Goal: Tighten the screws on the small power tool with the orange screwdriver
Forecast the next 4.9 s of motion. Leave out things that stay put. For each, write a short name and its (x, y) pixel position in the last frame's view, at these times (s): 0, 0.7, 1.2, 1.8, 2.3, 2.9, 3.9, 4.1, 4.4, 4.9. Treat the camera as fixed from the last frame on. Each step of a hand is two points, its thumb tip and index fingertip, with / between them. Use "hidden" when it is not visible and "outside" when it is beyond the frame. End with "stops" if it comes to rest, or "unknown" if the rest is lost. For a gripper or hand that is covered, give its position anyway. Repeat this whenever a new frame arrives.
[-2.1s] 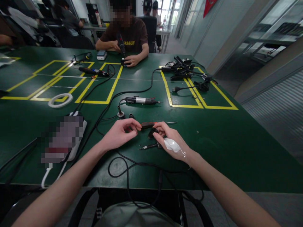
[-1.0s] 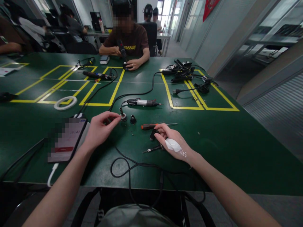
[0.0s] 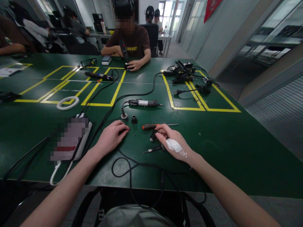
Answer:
left hand: (128, 131)/(129, 132) (131, 132)/(133, 133) (133, 128)/(132, 131) (138, 107)/(140, 109) (143, 105)/(141, 109) (144, 107)/(143, 109) (139, 109)/(139, 110) (139, 108)/(139, 110) (138, 106)/(137, 108) (122, 94)/(122, 94)

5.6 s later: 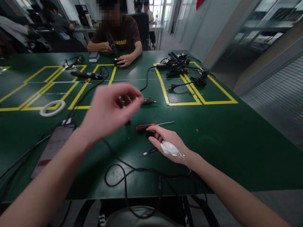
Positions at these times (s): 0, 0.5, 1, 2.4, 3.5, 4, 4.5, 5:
small silver power tool body with shaft: (155, 150) (155, 150) (155, 150) (130, 154) (128, 154) (128, 154) (127, 154) (130, 150)
black and silver corded electric screwdriver: (142, 101) (142, 101) (142, 101) (142, 101) (139, 101) (135, 91) (78, 110) (90, 181)
black plastic nose cap: (151, 135) (132, 132) (113, 129) (124, 138) stops
left hand: (139, 100)/(139, 102) (148, 149)/(154, 141) (115, 132)/(113, 128) (111, 141)/(111, 137) (135, 105)/(140, 98) (137, 96)/(139, 93) (90, 118)/(96, 108) (91, 183)/(106, 178)
right hand: (149, 138)/(144, 132) (148, 140)/(144, 132) (148, 141)/(145, 141) (141, 158)/(131, 155) (154, 104)/(151, 101) (141, 133)/(136, 128) (136, 160)/(130, 151) (134, 152)/(132, 146)

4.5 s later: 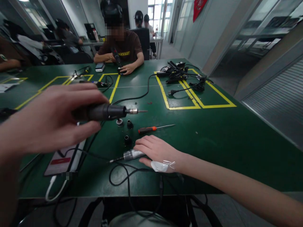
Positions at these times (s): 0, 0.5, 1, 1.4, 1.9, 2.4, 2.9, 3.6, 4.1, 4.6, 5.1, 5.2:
orange-handled screwdriver: (152, 129) (152, 129) (152, 129) (158, 126) (165, 129) (161, 110) (157, 110) (156, 119) (168, 124) (185, 125) stops
small silver power tool body with shaft: (131, 155) (133, 151) (135, 145) (135, 145) (149, 132) (151, 123) (151, 124) (151, 124) (159, 127) (173, 129) (175, 128) (174, 125)
black and silver corded electric screwdriver: (92, 113) (97, 178) (119, 165) (117, 162) stops
black plastic nose cap: (127, 140) (127, 140) (127, 140) (131, 137) (142, 126) (151, 118) stops
left hand: (102, 119)/(104, 111) (98, 180)/(111, 176) (120, 168)/(127, 159) (133, 151)/(136, 135) (146, 139)/(149, 128) (149, 128)/(152, 119) (140, 131)/(143, 121) (130, 148)/(130, 152) (143, 138)/(143, 141) (145, 124)/(147, 125) (152, 115)/(152, 111) (158, 116)/(159, 111)
right hand: (138, 161)/(133, 152) (137, 154)/(134, 148) (149, 133)/(144, 126) (158, 129)/(155, 127) (162, 132)/(159, 129) (158, 112)/(157, 111) (153, 113)/(154, 112) (155, 126)/(156, 121) (165, 129)/(167, 128) (182, 129)/(182, 130) (183, 127)/(185, 132) (182, 125)/(184, 130)

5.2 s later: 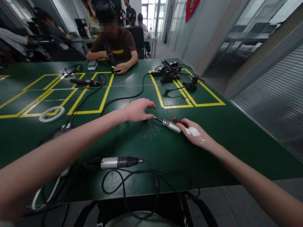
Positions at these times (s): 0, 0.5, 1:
orange-handled screwdriver: (181, 122) (168, 110) (154, 104)
small silver power tool body with shaft: (169, 124) (159, 116) (147, 113)
left hand: (153, 116)/(154, 110) (152, 117)/(156, 114) (147, 107)/(145, 107)
right hand: (176, 124)/(178, 128) (165, 111)/(166, 114) (152, 106)/(153, 108)

